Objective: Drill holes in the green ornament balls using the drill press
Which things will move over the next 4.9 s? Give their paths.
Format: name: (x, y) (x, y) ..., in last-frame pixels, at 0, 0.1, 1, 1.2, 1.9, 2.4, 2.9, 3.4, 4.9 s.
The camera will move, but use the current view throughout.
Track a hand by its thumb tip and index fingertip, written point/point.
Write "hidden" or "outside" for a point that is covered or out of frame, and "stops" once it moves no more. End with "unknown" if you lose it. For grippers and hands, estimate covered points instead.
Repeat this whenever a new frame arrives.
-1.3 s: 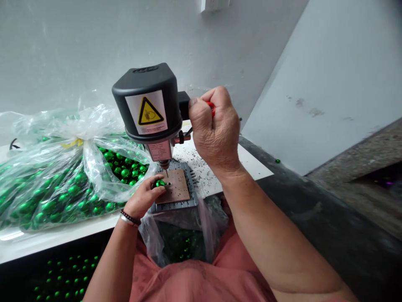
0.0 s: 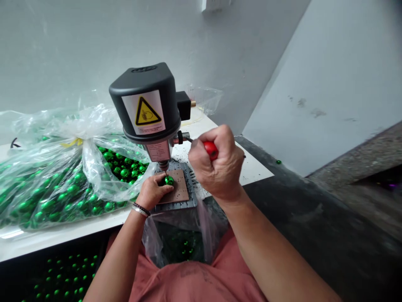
drill press lever with red knob: (210, 150) (209, 159) (205, 99) (206, 98) (206, 101) (207, 102) (208, 106) (208, 109) (209, 110)
green ornament ball: (168, 181) (168, 182) (165, 187) (167, 199) hidden hidden hidden hidden hidden
green ornament ball: hidden hidden hidden hidden hidden hidden (146, 186) (165, 187) (167, 182)
left hand: (173, 187)/(171, 174) (172, 187)/(170, 174) (168, 193)/(169, 181) (167, 200)/(169, 184) (145, 171)/(141, 166) (146, 168)/(141, 165) (150, 192)/(147, 177) (166, 191)/(164, 181) (168, 185)/(167, 176)
right hand: (196, 143)/(201, 150) (194, 151)/(200, 155) (190, 91)/(197, 107) (188, 91)/(198, 106) (189, 90)/(196, 107) (189, 93)/(196, 108) (191, 95)/(196, 110) (193, 96)/(197, 113) (194, 99)/(202, 114)

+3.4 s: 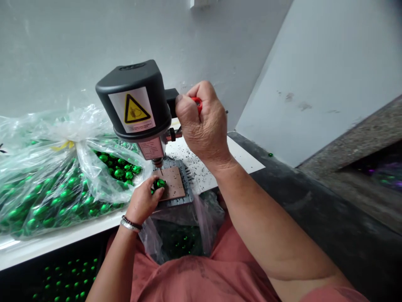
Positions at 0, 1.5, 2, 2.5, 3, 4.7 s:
drill press lever with red knob: (197, 104) (197, 105) (198, 106) (198, 112) (200, 151) (197, 110)
green ornament ball: (161, 185) (163, 179) (164, 179) (165, 179) (164, 180) (172, 188)
left hand: (162, 188)/(160, 179) (164, 183)/(163, 174) (166, 182)/(163, 173) (168, 183)/(163, 173) (168, 183)/(163, 174) (150, 178)/(152, 181)
right hand: (181, 92)/(187, 109) (182, 95)/(190, 110) (179, 98)/(188, 111) (181, 103)/(190, 116) (188, 145)/(192, 150) (181, 99)/(190, 116)

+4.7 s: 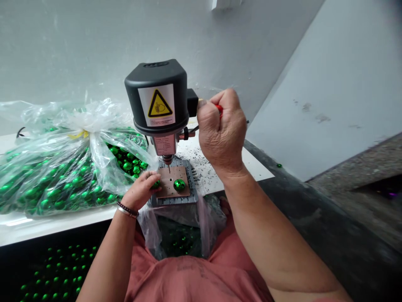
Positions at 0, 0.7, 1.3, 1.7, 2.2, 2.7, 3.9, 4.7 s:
drill press lever with red knob: (218, 110) (218, 116) (218, 118) (218, 120) (217, 110) (208, 82) (214, 155) (217, 132)
green ornament ball: (179, 185) (179, 185) (183, 204) hidden hidden hidden hidden hidden
green ornament ball: (156, 185) (163, 176) (164, 185) (165, 177) (170, 177) stops
left hand: (158, 174)/(159, 177) (167, 179)/(164, 171) (168, 189)/(167, 182) (170, 181)/(166, 173) (173, 182)/(169, 172) (174, 180)/(171, 170) stops
right hand: (204, 98)/(210, 115) (202, 107)/(208, 119) (204, 109)/(208, 122) (204, 110)/(208, 121) (204, 100)/(208, 115) (194, 74)/(208, 89) (203, 150)/(204, 153) (204, 127)/(205, 131)

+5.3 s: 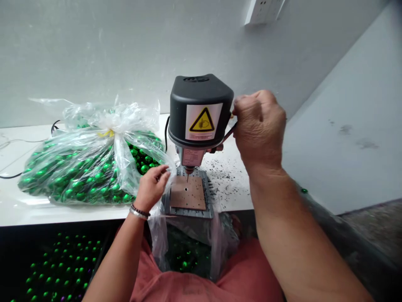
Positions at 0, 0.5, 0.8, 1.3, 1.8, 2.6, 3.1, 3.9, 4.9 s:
drill press lever with red knob: (254, 111) (259, 110) (260, 110) (264, 111) (255, 100) (257, 102) (258, 101) (258, 102) (251, 178)
green ornament ball: hidden hidden (155, 164) (184, 187) (179, 187) (183, 184) (184, 184) (189, 185) (188, 187)
left hand: (167, 173)/(167, 167) (164, 174)/(164, 170) (161, 168)/(157, 159) (184, 192)/(188, 181) (174, 193)/(183, 183) (187, 189)/(186, 181) (188, 189)/(186, 181) (191, 190)/(189, 180) (191, 192)/(189, 185)
right hand: (246, 93)/(239, 113) (249, 92)/(245, 115) (246, 94)/(246, 116) (252, 94)/(251, 117) (240, 86)/(251, 108) (242, 84)/(252, 107) (245, 85)/(252, 106) (246, 87)/(252, 107) (237, 171)/(240, 171)

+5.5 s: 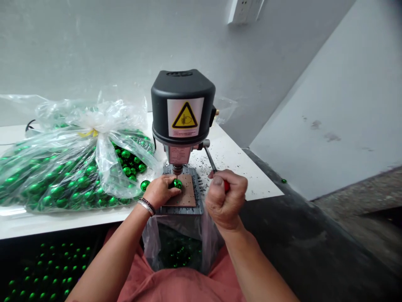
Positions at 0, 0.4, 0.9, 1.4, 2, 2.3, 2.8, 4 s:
drill press lever with red knob: (224, 185) (241, 110) (241, 109) (244, 113) (244, 104) (236, 96) (237, 95) (231, 175)
green ornament ball: hidden hidden (160, 185) (167, 181) (172, 183) (174, 182) (177, 182) (177, 184)
left hand: (180, 189)/(179, 183) (177, 196)/(179, 184) (155, 163)/(168, 175) (173, 183)/(171, 177) (173, 188)/(173, 177) (176, 187)/(174, 177) (179, 187)/(176, 176) (179, 190)/(181, 181)
right hand: (215, 180)/(217, 176) (227, 93)/(227, 113) (227, 93)/(226, 113) (230, 97)/(229, 116) (229, 90)/(232, 111) (221, 83)/(232, 102) (224, 82)/(234, 102) (220, 172)/(220, 168)

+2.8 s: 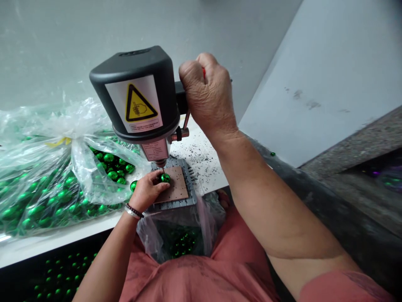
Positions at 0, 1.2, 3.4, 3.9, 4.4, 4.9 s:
drill press lever with red knob: (203, 73) (211, 165) hidden (202, 77) stops
green ornament ball: (165, 179) (166, 180) (164, 185) (164, 185) (177, 194) hidden
green ornament ball: hidden hidden hidden (146, 178) (158, 185) (159, 180)
left hand: (168, 183)/(165, 172) (169, 187)/(170, 176) (134, 175)/(131, 179) (149, 179)/(146, 170) (161, 187)/(163, 183) (159, 181)/(160, 172)
right hand: (186, 58)/(201, 82) (199, 163)/(198, 159) unknown

